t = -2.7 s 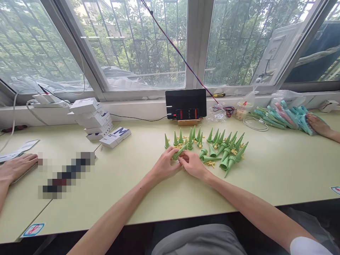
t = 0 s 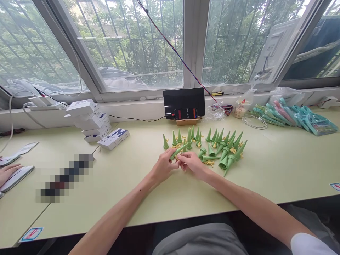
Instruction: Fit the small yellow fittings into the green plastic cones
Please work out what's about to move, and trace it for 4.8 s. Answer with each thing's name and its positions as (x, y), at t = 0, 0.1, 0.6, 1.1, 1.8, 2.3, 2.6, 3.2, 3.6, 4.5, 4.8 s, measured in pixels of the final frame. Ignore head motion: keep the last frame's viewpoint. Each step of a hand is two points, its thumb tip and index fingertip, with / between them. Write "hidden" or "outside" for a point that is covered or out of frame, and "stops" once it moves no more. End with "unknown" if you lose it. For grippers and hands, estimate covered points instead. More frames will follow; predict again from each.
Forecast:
left hand: (177, 161)/(181, 154) (177, 162)/(181, 154) (177, 161)/(180, 154) (176, 162)/(180, 155) (176, 162)/(180, 154) (176, 162)/(180, 155) (176, 162)/(180, 155) (177, 162)/(180, 155) (177, 161)/(179, 156) (180, 155)/(182, 158) (181, 155)/(182, 159)
right hand: (177, 156)/(179, 165) (176, 157)/(180, 166) (177, 157)/(178, 161) (177, 157)/(179, 165) (177, 157)/(179, 165) (177, 157)/(178, 166) (177, 157)/(178, 165) (177, 157)/(178, 167) (176, 156)/(178, 165) (179, 149)/(177, 160) (179, 148)/(177, 160)

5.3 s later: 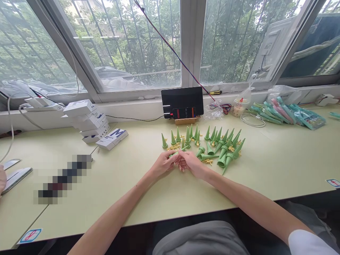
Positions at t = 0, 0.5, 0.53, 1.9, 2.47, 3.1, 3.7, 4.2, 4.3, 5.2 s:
green plastic cone: (175, 154) (178, 152) (178, 152) (176, 158) (176, 159) (174, 161) stops
small yellow fitting: hidden hidden hidden (180, 160) (180, 162) (177, 154) (176, 154) hidden hidden hidden
left hand: (179, 154)/(182, 159) (179, 155)/(180, 158) (179, 155)/(180, 157) (179, 162)/(178, 161) (181, 163)/(178, 163) (181, 165)/(175, 165) (181, 164)/(176, 166) (179, 165)/(177, 167) (179, 165)/(176, 167) (176, 165)/(175, 167)
right hand: (176, 149)/(175, 161) (175, 151)/(176, 163) (175, 151)/(176, 163) (182, 147)/(183, 161) (179, 150)/(182, 163) (176, 154)/(181, 167) (177, 154)/(181, 166) (176, 155)/(181, 167) (176, 156)/(181, 167) (175, 158)/(180, 168)

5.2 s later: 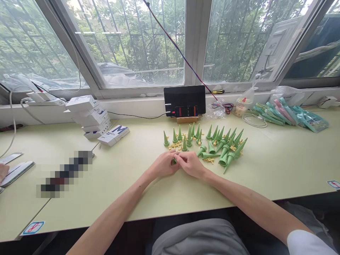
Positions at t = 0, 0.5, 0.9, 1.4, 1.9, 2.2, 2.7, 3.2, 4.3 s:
green plastic cone: (174, 161) (174, 160) (174, 159) (174, 158) (178, 155) stops
left hand: (177, 163)/(176, 165) (178, 162)/(179, 161) (177, 161)/(178, 159) (177, 160)/(179, 157) (174, 154)/(169, 158) (171, 152)/(164, 158) (170, 149)/(163, 157) (169, 148)/(163, 156) (174, 153)/(175, 153)
right hand: (176, 156)/(181, 166) (176, 156)/(182, 165) (176, 156)/(180, 165) (176, 156)/(181, 164) (184, 149)/(187, 159) (176, 171)/(190, 178) (203, 149)/(206, 155) (201, 146)/(201, 149) (184, 153)/(183, 153)

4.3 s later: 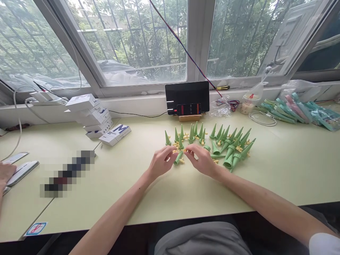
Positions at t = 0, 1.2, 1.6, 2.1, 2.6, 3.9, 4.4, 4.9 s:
green plastic cone: (178, 157) (178, 157) (178, 157) (178, 157) (181, 154) (176, 146) hidden hidden
small yellow fitting: (182, 161) (182, 161) (182, 161) (182, 161) (182, 161) (182, 152) stops
left hand: (175, 153)/(177, 153) (178, 155)/(176, 162) (179, 155)/(177, 162) (178, 152)/(175, 159) (182, 157)/(177, 161) (178, 151)/(173, 155) unknown
right hand: (186, 153)/(185, 153) (183, 159)/(181, 159) (184, 160)/(178, 159) (187, 155)/(184, 154) stops

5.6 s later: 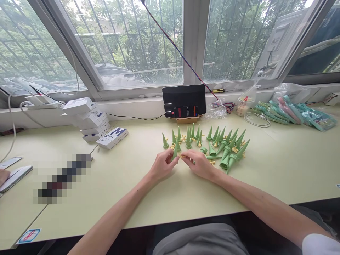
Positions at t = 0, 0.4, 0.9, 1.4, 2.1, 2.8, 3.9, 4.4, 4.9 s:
left hand: (178, 157)/(171, 161) (179, 158)/(171, 162) (179, 158)/(177, 161) (180, 159)/(181, 160) stops

